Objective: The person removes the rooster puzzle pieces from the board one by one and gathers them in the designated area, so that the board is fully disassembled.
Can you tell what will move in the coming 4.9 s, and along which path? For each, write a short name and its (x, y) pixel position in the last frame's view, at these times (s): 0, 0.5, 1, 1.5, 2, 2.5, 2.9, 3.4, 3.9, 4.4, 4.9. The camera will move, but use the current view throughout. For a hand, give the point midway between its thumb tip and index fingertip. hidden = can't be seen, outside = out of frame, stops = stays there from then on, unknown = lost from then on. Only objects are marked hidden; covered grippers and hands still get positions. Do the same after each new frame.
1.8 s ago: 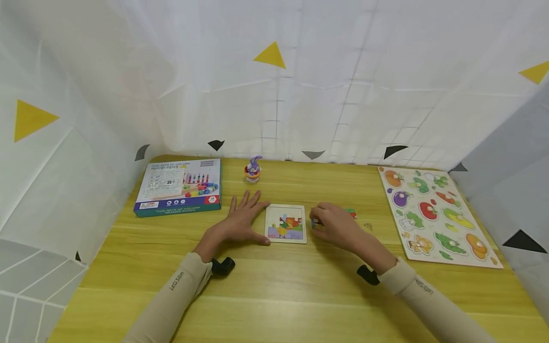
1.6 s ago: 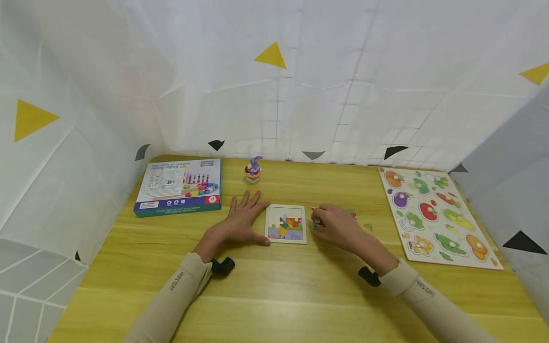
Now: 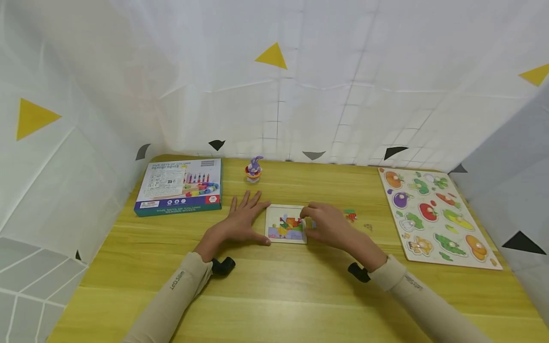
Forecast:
green and red jigsaw piece: (286, 223) (286, 223) (286, 223) (284, 222) (283, 222) (283, 221) (284, 221) (285, 221) (286, 222) (292, 226) (309, 227)
right hand: (308, 225) (298, 226) (291, 223) (287, 224) (287, 224) (287, 224) (288, 224) (289, 223) (288, 225) (296, 230) (312, 230)

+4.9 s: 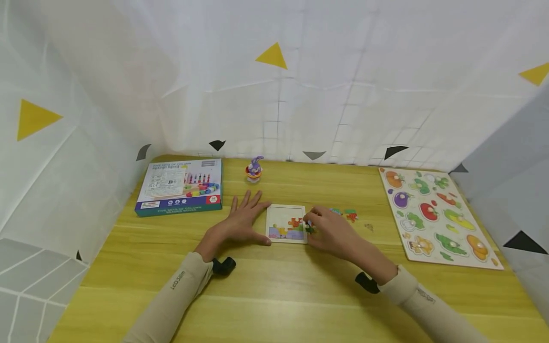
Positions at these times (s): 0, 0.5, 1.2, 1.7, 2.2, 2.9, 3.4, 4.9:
green and red jigsaw piece: (310, 227) (322, 226) (334, 227) stops
right hand: (313, 230) (325, 231) (337, 230) (339, 230) (339, 230) (329, 227) (316, 221) (300, 224)

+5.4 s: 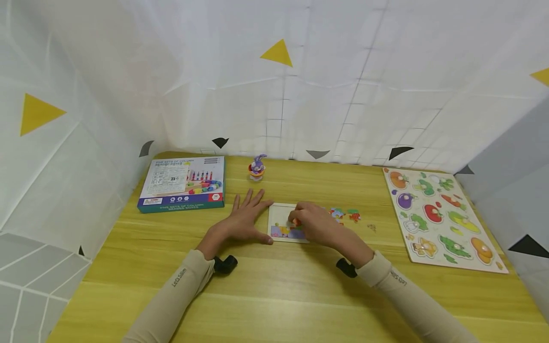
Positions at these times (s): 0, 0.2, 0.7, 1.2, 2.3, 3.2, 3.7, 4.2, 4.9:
orange and red jigsaw piece: (295, 223) (294, 222) (298, 221) (300, 222) (327, 226) (348, 228) (353, 228) stops
right hand: (301, 226) (301, 224) (302, 224) (304, 223) (333, 232) (352, 231) (359, 231) stops

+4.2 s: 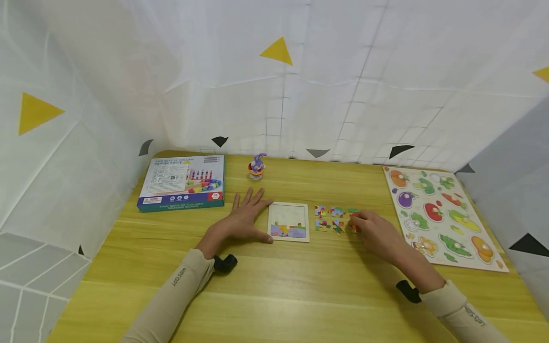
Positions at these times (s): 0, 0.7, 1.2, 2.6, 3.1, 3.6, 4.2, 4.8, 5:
right hand: (361, 229) (360, 230) (357, 229) (319, 228) (308, 231) (296, 229) (283, 226) (280, 229) (279, 231)

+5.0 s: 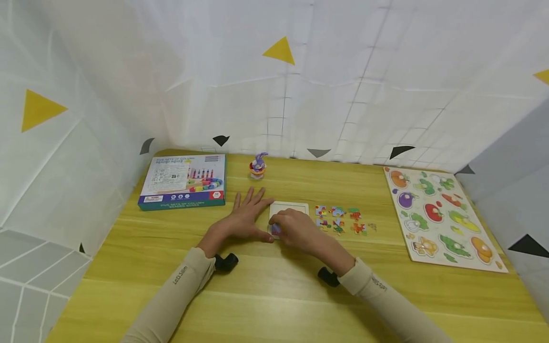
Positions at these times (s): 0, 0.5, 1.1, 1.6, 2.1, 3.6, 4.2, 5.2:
purple corner jigsaw piece: (275, 230) (276, 229) (276, 228) (277, 228) (279, 226) (315, 236) (323, 239) (322, 240)
right hand: (280, 231) (279, 231) (280, 230) (281, 230) (282, 227) (318, 241) (327, 242) (323, 238)

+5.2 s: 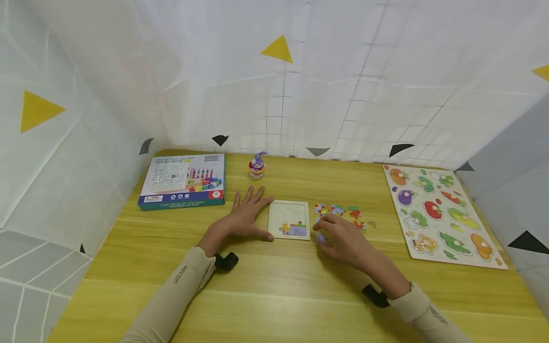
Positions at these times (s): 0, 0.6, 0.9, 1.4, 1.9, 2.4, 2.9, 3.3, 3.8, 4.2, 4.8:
yellow and purple jigsaw piece: (287, 229) (287, 229) (287, 229) (287, 229) (287, 228) (287, 229) (286, 229) (287, 229) (288, 229) (298, 234) (315, 236)
right hand: (323, 237) (309, 233) (302, 233) (292, 231) (288, 231) (288, 232) (288, 232) (288, 231) (290, 233) (299, 237) (317, 240)

